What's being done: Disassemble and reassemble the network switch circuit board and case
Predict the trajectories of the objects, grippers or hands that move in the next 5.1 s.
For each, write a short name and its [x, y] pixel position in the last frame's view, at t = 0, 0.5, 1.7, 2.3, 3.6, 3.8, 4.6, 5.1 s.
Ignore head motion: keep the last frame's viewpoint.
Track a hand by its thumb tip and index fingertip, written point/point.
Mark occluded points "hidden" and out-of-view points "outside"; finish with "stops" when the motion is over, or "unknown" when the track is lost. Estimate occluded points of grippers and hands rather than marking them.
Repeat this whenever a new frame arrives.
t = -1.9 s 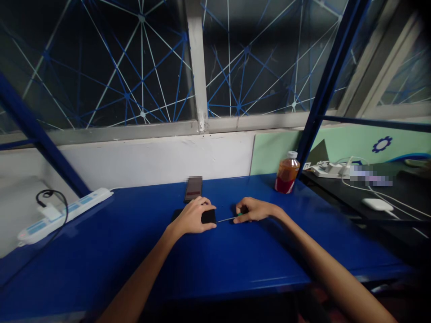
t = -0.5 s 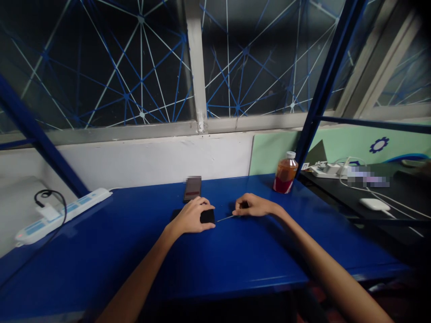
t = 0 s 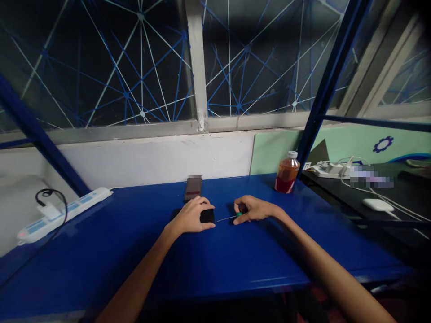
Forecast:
right hand: [235, 224]/[238, 217] [237, 226]/[243, 219] [237, 217]/[238, 217] [237, 218]/[240, 215] [236, 224]/[245, 220] [233, 214]/[244, 218] [236, 216]/[243, 215] [234, 223]/[241, 219]

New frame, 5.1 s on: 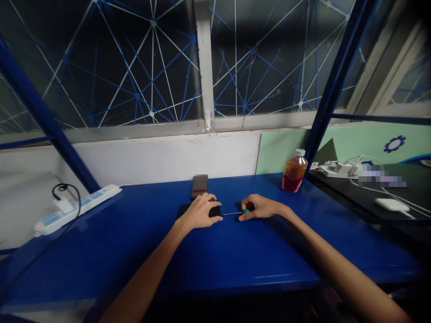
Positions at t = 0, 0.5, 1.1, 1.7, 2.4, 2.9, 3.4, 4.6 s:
black network switch: [210, 212] [210, 212] [199, 213] [199, 213] [200, 213] [199, 214] [200, 212] [215, 211]
green-handled screwdriver: [245, 212] [245, 212] [244, 211] [246, 211] [244, 210] [249, 207] [258, 197] [259, 198]
left hand: [224, 219]/[224, 205] [225, 221]/[224, 207] [222, 221]/[224, 212] [223, 220]/[225, 217] [223, 220]/[225, 218] [226, 214]/[227, 216] [223, 206]/[225, 198] [229, 213]/[230, 203]
right hand: [242, 219]/[249, 216] [243, 223]/[247, 215] [243, 221]/[246, 211] [244, 219]/[247, 212] [243, 213]/[247, 209] [249, 209]/[252, 207] [258, 200]/[262, 201] [257, 200]/[262, 202]

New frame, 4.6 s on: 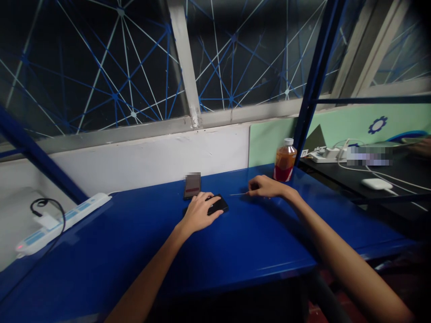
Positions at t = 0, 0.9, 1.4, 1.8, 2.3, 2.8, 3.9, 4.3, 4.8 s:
black network switch: [208, 209] [202, 214] [198, 225] [199, 225] [199, 225] [209, 223] [204, 218] stops
green-handled screwdriver: [251, 192] [250, 193] [250, 193] [250, 193] [250, 192] [250, 193] [240, 203] stops
left hand: [222, 210]/[222, 199] [217, 215]/[218, 202] [214, 209]/[202, 200] [210, 204]/[207, 199] [192, 217]/[211, 208] [193, 231]/[204, 206] [217, 236]/[220, 204] [221, 236]/[222, 205] [222, 234]/[221, 205]
right hand: [249, 194]/[255, 195] [247, 195]/[254, 196] [247, 195]/[254, 197] [247, 194]/[254, 197] [247, 195]/[255, 196] [247, 194]/[255, 196] [239, 203]/[245, 206] stops

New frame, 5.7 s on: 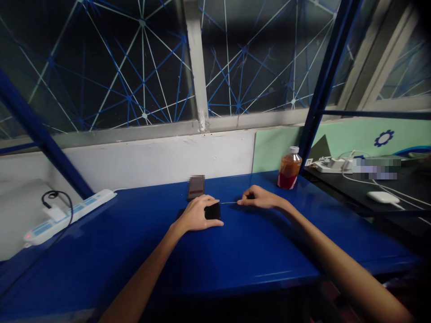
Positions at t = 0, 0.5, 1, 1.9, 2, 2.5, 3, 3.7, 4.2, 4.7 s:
right hand: [239, 203]/[249, 208] [238, 208]/[244, 204] [240, 208]/[246, 204] [237, 206]/[243, 205] [237, 203]/[243, 206] [238, 209]/[243, 205] [241, 212]/[246, 207] [239, 209]/[248, 206] [238, 205]/[246, 209] [240, 215]/[244, 204]

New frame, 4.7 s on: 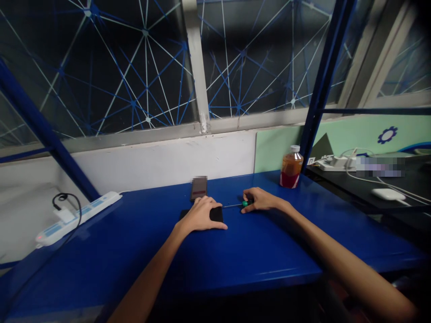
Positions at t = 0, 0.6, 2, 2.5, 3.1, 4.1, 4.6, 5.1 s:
black network switch: [210, 215] [209, 215] [210, 214] [203, 217] [209, 215] [208, 207] stops
green-handled screwdriver: [244, 205] [244, 204] [245, 202] [248, 196] [250, 195] [245, 207] stops
left hand: [228, 230]/[225, 206] [228, 229]/[224, 205] [230, 223]/[228, 207] [231, 219]/[229, 208] [226, 230]/[227, 202] [222, 217]/[221, 194] stops
right hand: [243, 214]/[247, 203] [243, 213]/[248, 203] [242, 207]/[248, 203] [244, 201]/[252, 199] [248, 199]/[255, 200] [242, 209]/[251, 211] [243, 211]/[250, 208] [243, 214]/[248, 206]

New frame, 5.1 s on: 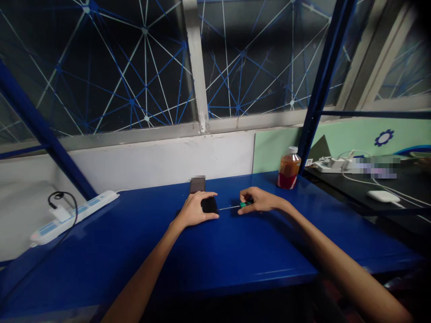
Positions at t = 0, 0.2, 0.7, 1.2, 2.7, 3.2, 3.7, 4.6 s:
black network switch: [205, 205] [204, 206] [203, 206] [204, 209] [205, 213] [204, 213] [205, 213] [196, 216]
green-handled screwdriver: [242, 205] [240, 205] [242, 207] [241, 207] [241, 214] stops
left hand: [219, 216]/[218, 195] [219, 216]/[218, 195] [217, 216]/[217, 195] [218, 220]/[218, 198] [218, 223]/[219, 201] [218, 223]/[220, 203] [219, 224]/[219, 206] [220, 220]/[220, 219]
right hand: [240, 214]/[245, 206] [238, 206]/[243, 206] [240, 216]/[242, 207] [239, 212]/[245, 208] [239, 223]/[244, 213] [240, 221]/[244, 214] [240, 219]/[244, 213] [240, 214]/[243, 212]

